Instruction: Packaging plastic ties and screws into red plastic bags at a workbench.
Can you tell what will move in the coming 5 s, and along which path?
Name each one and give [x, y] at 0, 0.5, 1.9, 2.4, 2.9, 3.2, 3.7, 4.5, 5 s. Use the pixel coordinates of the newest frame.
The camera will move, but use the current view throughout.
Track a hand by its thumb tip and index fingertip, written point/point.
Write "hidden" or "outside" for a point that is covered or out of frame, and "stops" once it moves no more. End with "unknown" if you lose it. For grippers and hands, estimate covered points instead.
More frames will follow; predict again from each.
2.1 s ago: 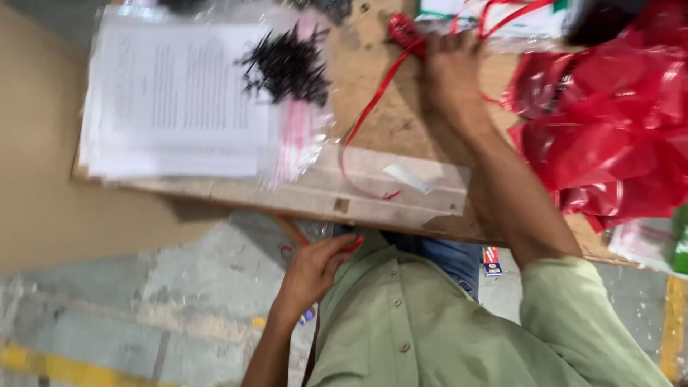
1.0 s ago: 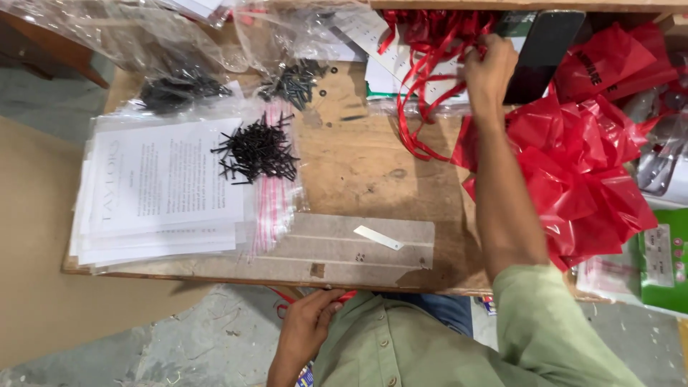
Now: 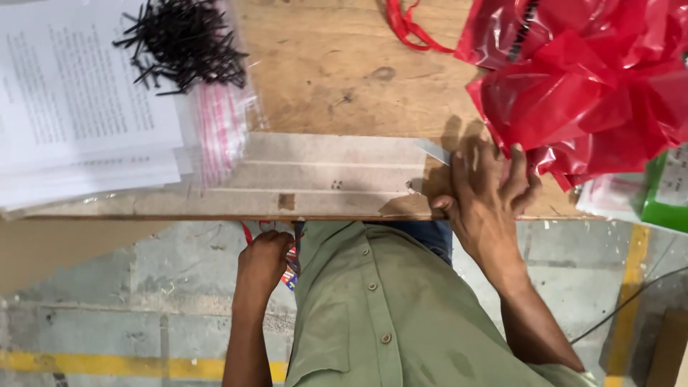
flat metal cutter blade: [436, 153] [449, 163] [454, 174] stops
small bunch of black screws: hidden hidden [269, 121] [347, 136] [361, 144] [357, 149] [354, 158] [353, 171] [354, 171]
left hand: [289, 244]/[291, 241] [284, 245]/[287, 231] [296, 281]/[295, 254] [325, 174]/[320, 148] [341, 164]/[343, 152] [339, 164]/[333, 148] [333, 165]/[333, 142] [350, 186]/[340, 148] [351, 187]/[340, 150]
right hand: [441, 195]/[458, 158] [470, 190]/[500, 154] [275, 126]/[269, 115] [364, 152]/[358, 118] [381, 155]/[376, 135] [383, 162]/[385, 141] [394, 161]/[396, 154] [375, 192]/[377, 164] [378, 187]/[377, 174]

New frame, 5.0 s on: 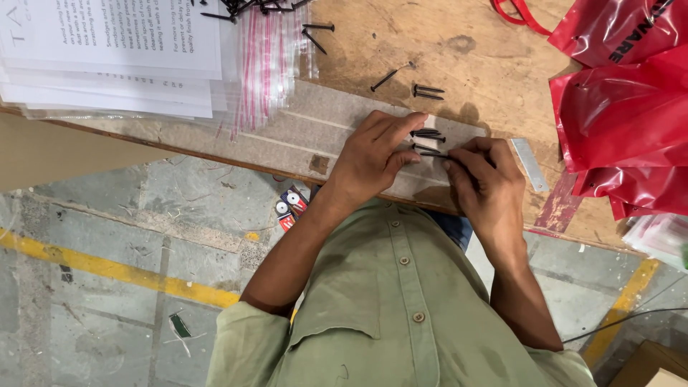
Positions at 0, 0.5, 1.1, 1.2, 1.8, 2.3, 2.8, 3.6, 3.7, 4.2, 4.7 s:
small bunch of black screws: [429, 141] [429, 140] [430, 148] [428, 149] [416, 159] [416, 148] [414, 146] [417, 144] [422, 145] stops
left hand: [419, 157]/[424, 113] [420, 157]/[426, 113] [413, 158]/[426, 144] [411, 157]/[426, 141] [405, 164]/[411, 146] [411, 158]/[408, 122] [410, 157]/[408, 130] [418, 156]/[407, 111] [417, 157]/[409, 114] [421, 161]/[416, 125] [417, 162]/[420, 128]
right hand: [451, 165]/[455, 151] [447, 163]/[450, 151] [437, 106]/[440, 81] [425, 107]/[420, 82] [382, 102]/[368, 73] [431, 135]/[421, 121] [358, 70]/[348, 53] [435, 123]/[418, 111] [439, 131]/[415, 117] [430, 122]/[420, 108] [433, 119]/[422, 102]

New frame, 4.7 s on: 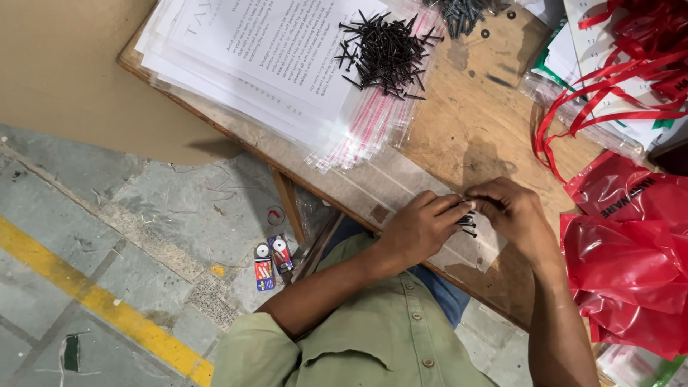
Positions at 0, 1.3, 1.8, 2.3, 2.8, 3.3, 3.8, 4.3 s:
right hand: [476, 204]/[472, 189] [420, 98]/[421, 71] [432, 95]/[429, 84] [453, 113]/[454, 103] [436, 90]/[433, 82] [453, 106]/[444, 97] [447, 125]/[446, 113] [445, 132]/[445, 109]

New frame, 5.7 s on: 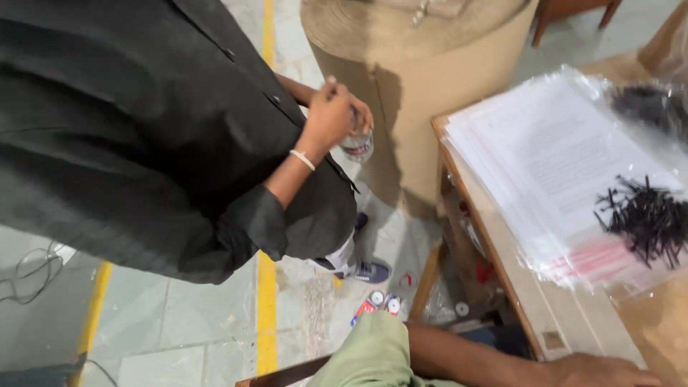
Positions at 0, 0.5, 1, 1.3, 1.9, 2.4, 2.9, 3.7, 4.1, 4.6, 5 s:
left hand: outside [623, 367]/[631, 365] [658, 373]/[683, 383] [630, 386]/[660, 384] [640, 380]/[662, 371] [649, 377]/[666, 373] outside [535, 336]/[533, 322] [588, 386]/[590, 375] outside outside

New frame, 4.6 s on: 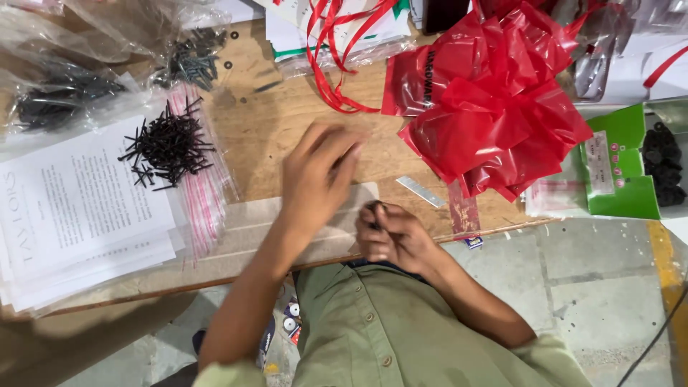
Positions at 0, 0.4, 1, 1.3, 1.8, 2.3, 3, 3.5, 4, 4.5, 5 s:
small bunch of black screws: [375, 213] [488, 208] [369, 156] [329, 178] [322, 179] hidden hidden hidden hidden hidden hidden
red plastic hardware bag: [451, 129] [466, 108] [352, 171] [344, 173] [335, 173] [349, 168] [357, 211] [351, 195] [340, 183] [333, 177] [335, 170]
left hand: [360, 148]/[365, 132] [443, 95]/[473, 88] [332, 207]/[337, 191] [319, 206]/[322, 197] [310, 206]/[308, 200] [307, 205]/[310, 191] [342, 224]/[282, 189] [335, 220]/[281, 178] [310, 204]/[296, 203] [300, 198]/[277, 179] [286, 191]/[294, 181]
right hand: [381, 205]/[376, 220] [501, 205]/[482, 216] [378, 170]/[378, 167] [358, 186]/[342, 171] [333, 190]/[332, 175] [367, 193]/[338, 191] [373, 231]/[356, 219] [359, 217]/[339, 197] [351, 185]/[345, 175] [339, 182]/[335, 171] [349, 160]/[345, 149]

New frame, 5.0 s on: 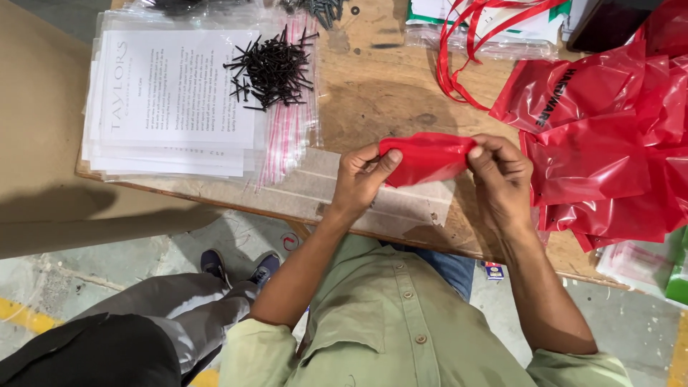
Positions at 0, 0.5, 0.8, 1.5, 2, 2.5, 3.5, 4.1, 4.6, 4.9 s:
red plastic hardware bag: [426, 158] [432, 159] [433, 163] [427, 156] [428, 166] [424, 159] [422, 166] [429, 178] [427, 176] [434, 172]
left hand: [397, 155]/[406, 150] [405, 170]/[405, 123] [410, 163]/[414, 152] [397, 162]/[400, 162] [387, 158]/[396, 160] [401, 156]/[398, 130] [407, 162]/[405, 142] [394, 167]/[408, 159] [418, 174]/[418, 151] [419, 168]/[421, 161]
right hand: [473, 152]/[473, 140] [467, 154]/[468, 152] [440, 169]/[456, 144] [438, 168]/[437, 154] [474, 153]/[464, 157] [458, 157]/[467, 131] [450, 158]/[447, 153] [462, 166]/[453, 158] [452, 171]/[455, 154] [433, 187]/[456, 146]

